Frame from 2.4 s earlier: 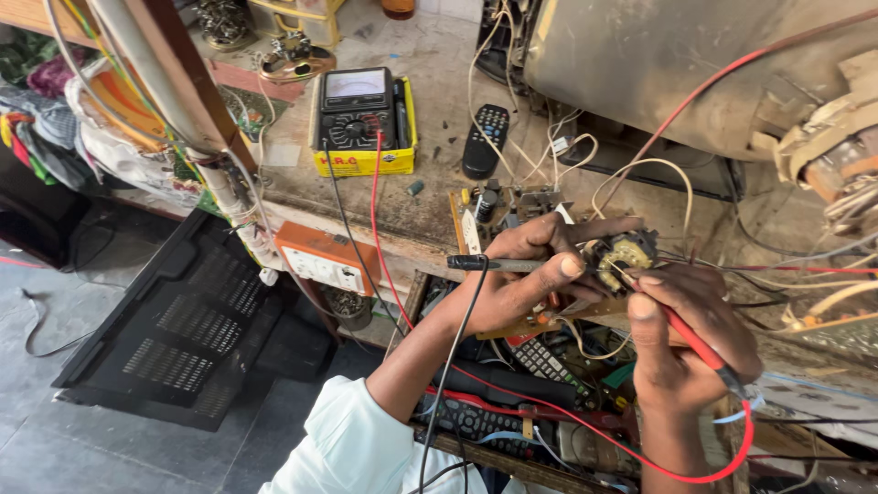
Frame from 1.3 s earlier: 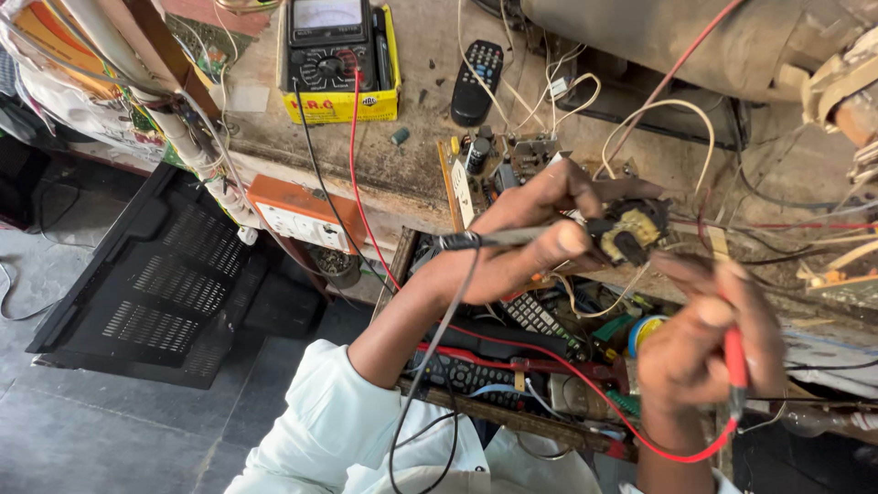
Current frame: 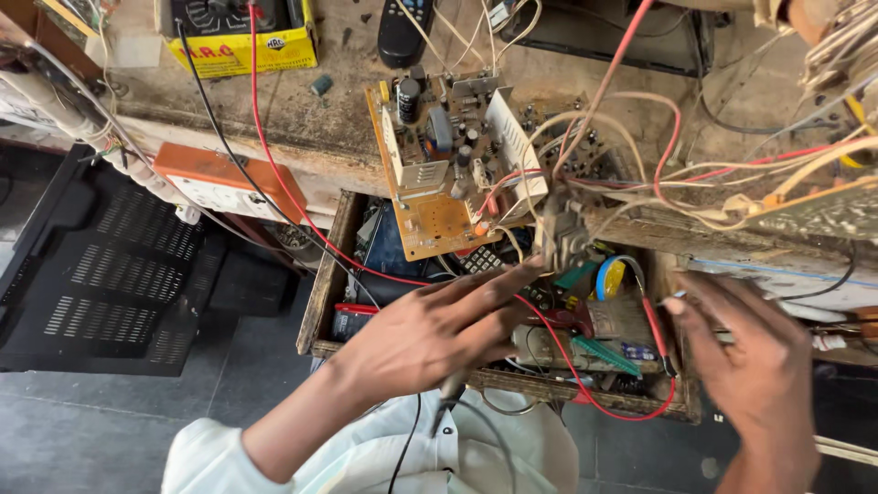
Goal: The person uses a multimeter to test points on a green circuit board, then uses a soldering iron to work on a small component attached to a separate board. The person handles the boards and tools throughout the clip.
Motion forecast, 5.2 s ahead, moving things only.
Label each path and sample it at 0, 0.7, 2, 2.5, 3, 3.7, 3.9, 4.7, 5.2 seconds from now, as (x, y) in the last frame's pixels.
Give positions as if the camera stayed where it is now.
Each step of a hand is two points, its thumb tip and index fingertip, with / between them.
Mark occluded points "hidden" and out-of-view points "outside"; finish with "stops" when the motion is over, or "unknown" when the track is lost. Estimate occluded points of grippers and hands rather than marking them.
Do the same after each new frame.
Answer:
grey-black multimeter probe: (453, 386) (380, 337) (380, 337) (380, 337) (380, 337) (380, 337) (380, 337) (380, 337) (418, 303)
large green circuit board: (473, 165) (473, 165) (447, 171) (470, 161) (509, 128) (603, 58) (622, 60) (629, 27) (629, 27)
black flyback transformer: (564, 229) (557, 241) (617, 122) (613, 144) hidden hidden hidden hidden hidden
left hand: (502, 357)/(515, 313) (370, 277)/(369, 259) (411, 217)/(434, 152) (424, 214)/(457, 132) (464, 146)/outside outside outside (355, 246)/(348, 226) (380, 347)/(412, 322)
right hand: (670, 300)/(684, 266) (526, 274)/(571, 218) (585, 130)/(640, 78) (601, 140)/(626, 116) (567, 226)/(639, 148) (614, 183)/(628, 151) (626, 183)/(642, 146) (665, 249)/(677, 221) (679, 353)/(677, 334)

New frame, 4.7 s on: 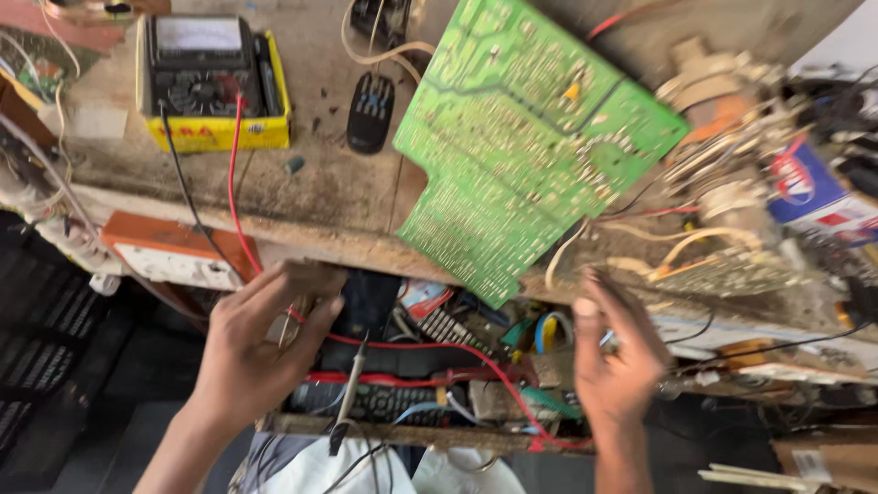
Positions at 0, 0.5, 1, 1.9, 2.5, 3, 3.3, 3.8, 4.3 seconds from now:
red multimeter probe: hidden (593, 353) (577, 345) (663, 361) (612, 374) (596, 333) (580, 307) stops
grey-black multimeter probe: (350, 391) (388, 352) (355, 357) (467, 240) (193, 72) (227, 104) (308, 193) (469, 261) (482, 259)
left hand: (342, 297)/(338, 279) (348, 398)/(381, 370) (343, 397)/(364, 373) (517, 231)/(517, 206) (226, 75)/(193, 39) (210, 81)/(205, 75) (327, 117)/(332, 67) (521, 245)/(519, 214) (534, 248)/(534, 216)
right hand: (588, 296)/(594, 274) (605, 385)/(601, 368) (625, 395)/(584, 345) (611, 329)/(615, 313) (590, 352)/(593, 335) (574, 296)/(595, 273) (566, 271)/(585, 253) (563, 267)/(579, 249) (559, 261)/(575, 245)

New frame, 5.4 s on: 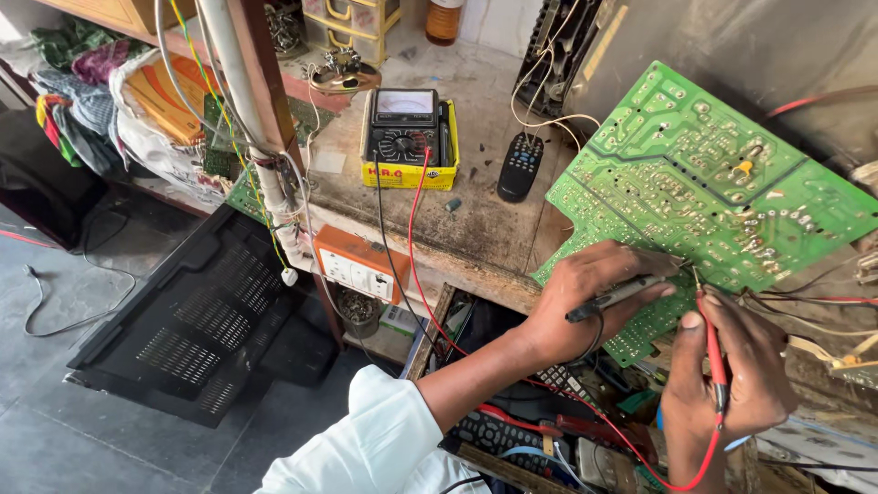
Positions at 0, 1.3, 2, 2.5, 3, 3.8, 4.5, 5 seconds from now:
red multimeter probe: (713, 350) (724, 341) (719, 341) (710, 331) (716, 344) (718, 350) (743, 329) (738, 326)
grey-black multimeter probe: (613, 295) (607, 292) (612, 303) (597, 290) (597, 292) (600, 292) (506, 248) (513, 245)
large green circuit board: (693, 203) (693, 203) (693, 203) (693, 203) (693, 203) (693, 203) (693, 203) (685, 226)
left hand: (665, 298)/(663, 272) (656, 290)/(652, 268) (666, 299)/(666, 274) (648, 284)/(643, 259) (652, 287)/(651, 260) (656, 287)/(657, 266) (541, 206)/(532, 175) (548, 212)/(549, 189)
right hand: (695, 316)/(707, 300) (701, 304)/(710, 292) (696, 304)/(711, 295) (686, 295)/(695, 286) (697, 301)/(706, 295) (697, 312)/(716, 297) (737, 288)/(767, 264) (730, 285)/(750, 264)

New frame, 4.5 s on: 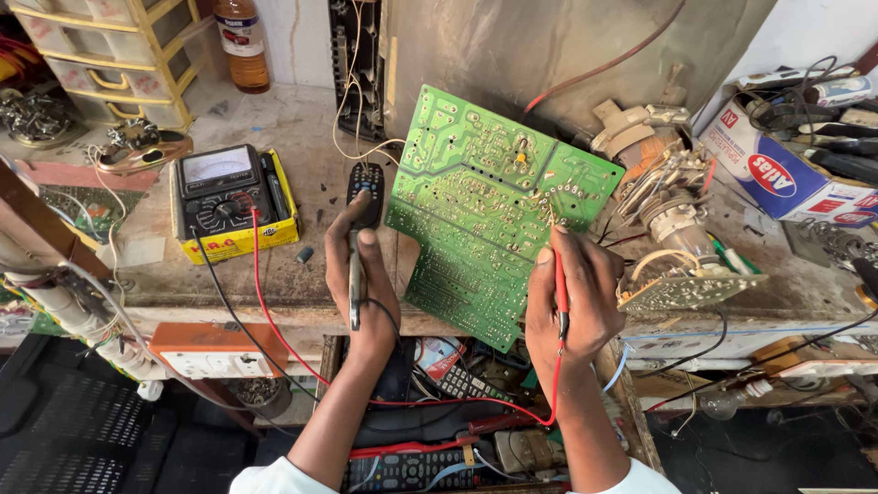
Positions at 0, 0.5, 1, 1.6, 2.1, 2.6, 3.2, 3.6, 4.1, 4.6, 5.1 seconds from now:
red multimeter probe: (561, 284) (557, 283) (560, 285) (562, 287) (561, 283) (563, 287) (545, 293) (574, 297) (568, 298) (569, 288) (572, 290)
left hand: (370, 231)/(358, 202) (384, 232)/(384, 207) stops
right hand: (548, 251)/(558, 225) (543, 250)/(547, 229) (546, 250)/(552, 228) (550, 248)/(554, 224) (554, 249)/(555, 226) (545, 251)/(546, 234) (531, 257)/(532, 242) (562, 258)/(570, 238) (556, 262)/(561, 242) (561, 257)/(565, 236) (563, 256)/(565, 233)

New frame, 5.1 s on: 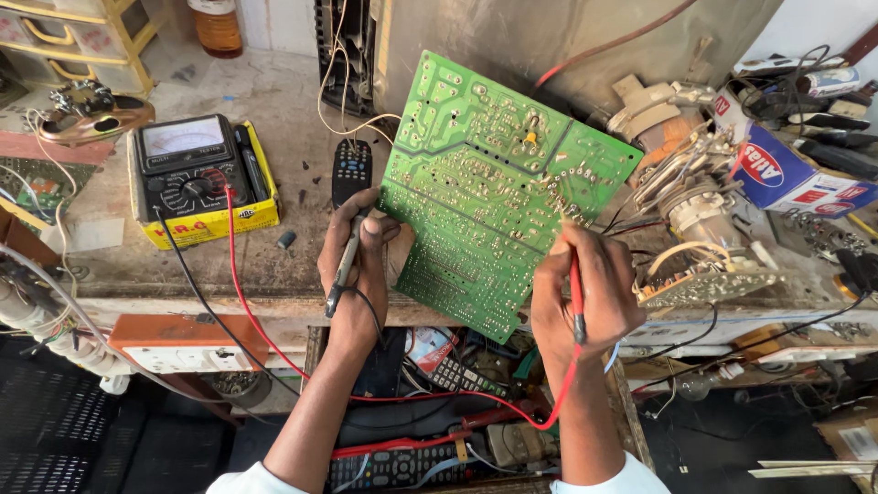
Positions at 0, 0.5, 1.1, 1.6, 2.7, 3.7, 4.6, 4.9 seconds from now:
red multimeter probe: (576, 285) (576, 294) (581, 289) (579, 285) (584, 296) (550, 302) (557, 289) (560, 297)
right hand: (566, 248)/(571, 225) (568, 248)/(570, 227) (572, 249)/(576, 228) (572, 245)/(578, 222) (568, 253)/(574, 232) (550, 258)/(555, 240) (556, 252)/(562, 241) (558, 252)/(565, 240)

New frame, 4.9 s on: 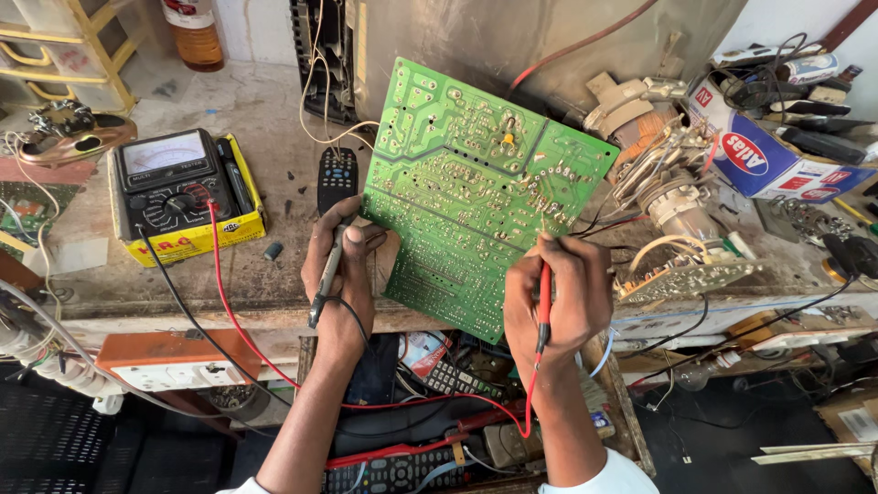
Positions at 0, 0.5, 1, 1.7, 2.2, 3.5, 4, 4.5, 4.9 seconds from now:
red multimeter probe: (545, 294) (556, 299) (557, 291) (557, 298) (555, 290) (557, 270) (559, 265) (566, 271) (567, 284)
right hand: (541, 249)/(547, 237) (549, 254)/(555, 240) (554, 246)/(563, 233) (551, 250)/(565, 238) (545, 241)/(553, 224) (548, 224)/(557, 206) (554, 220)/(564, 200) (564, 226)/(576, 209) (563, 231)/(573, 217)

